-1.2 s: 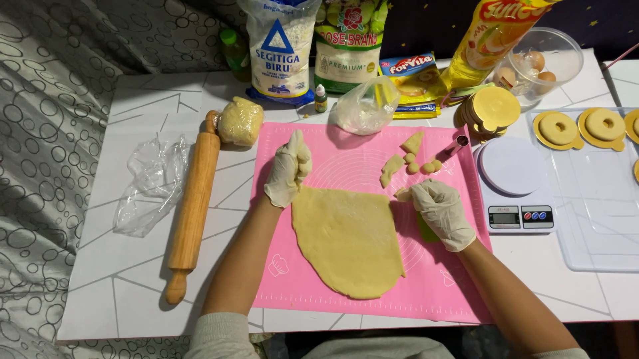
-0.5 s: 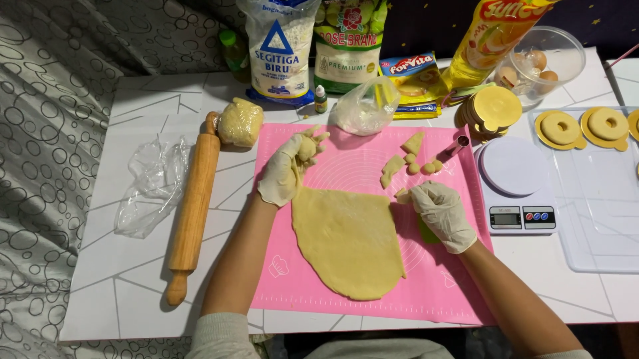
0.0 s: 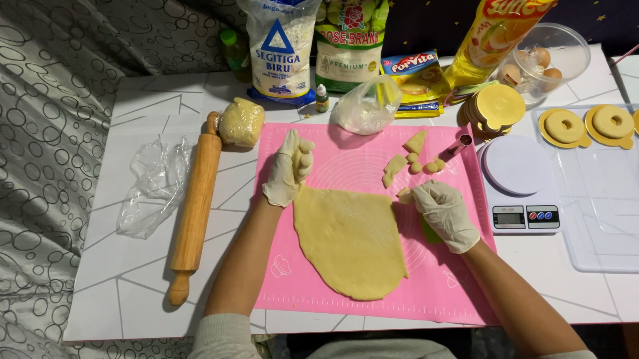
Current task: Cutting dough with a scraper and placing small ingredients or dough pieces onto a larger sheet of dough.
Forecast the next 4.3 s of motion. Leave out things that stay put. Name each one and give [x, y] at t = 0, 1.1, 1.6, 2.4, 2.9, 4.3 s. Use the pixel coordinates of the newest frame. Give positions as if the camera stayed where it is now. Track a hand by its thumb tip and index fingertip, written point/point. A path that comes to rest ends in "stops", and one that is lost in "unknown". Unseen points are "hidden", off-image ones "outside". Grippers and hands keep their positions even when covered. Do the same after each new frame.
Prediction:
left hand: [299, 133]/[314, 142] [285, 128]/[311, 148] [297, 133]/[306, 120] [300, 137]/[311, 148] [299, 136]/[311, 138] [296, 133]/[312, 128]

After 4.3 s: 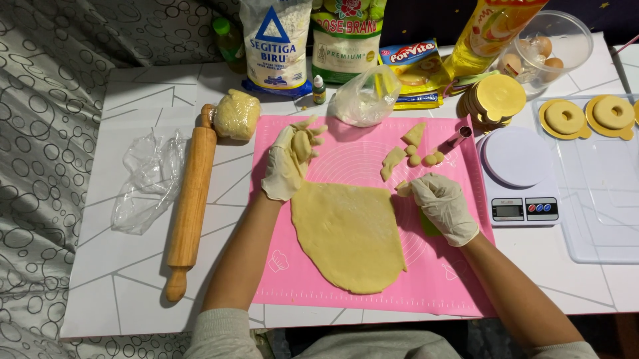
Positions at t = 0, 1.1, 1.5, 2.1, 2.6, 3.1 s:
left hand: [294, 125]/[310, 120] [282, 123]/[312, 124] [301, 125]/[313, 120] [308, 135]/[314, 125] [300, 129]/[312, 119] [301, 135]/[314, 126]

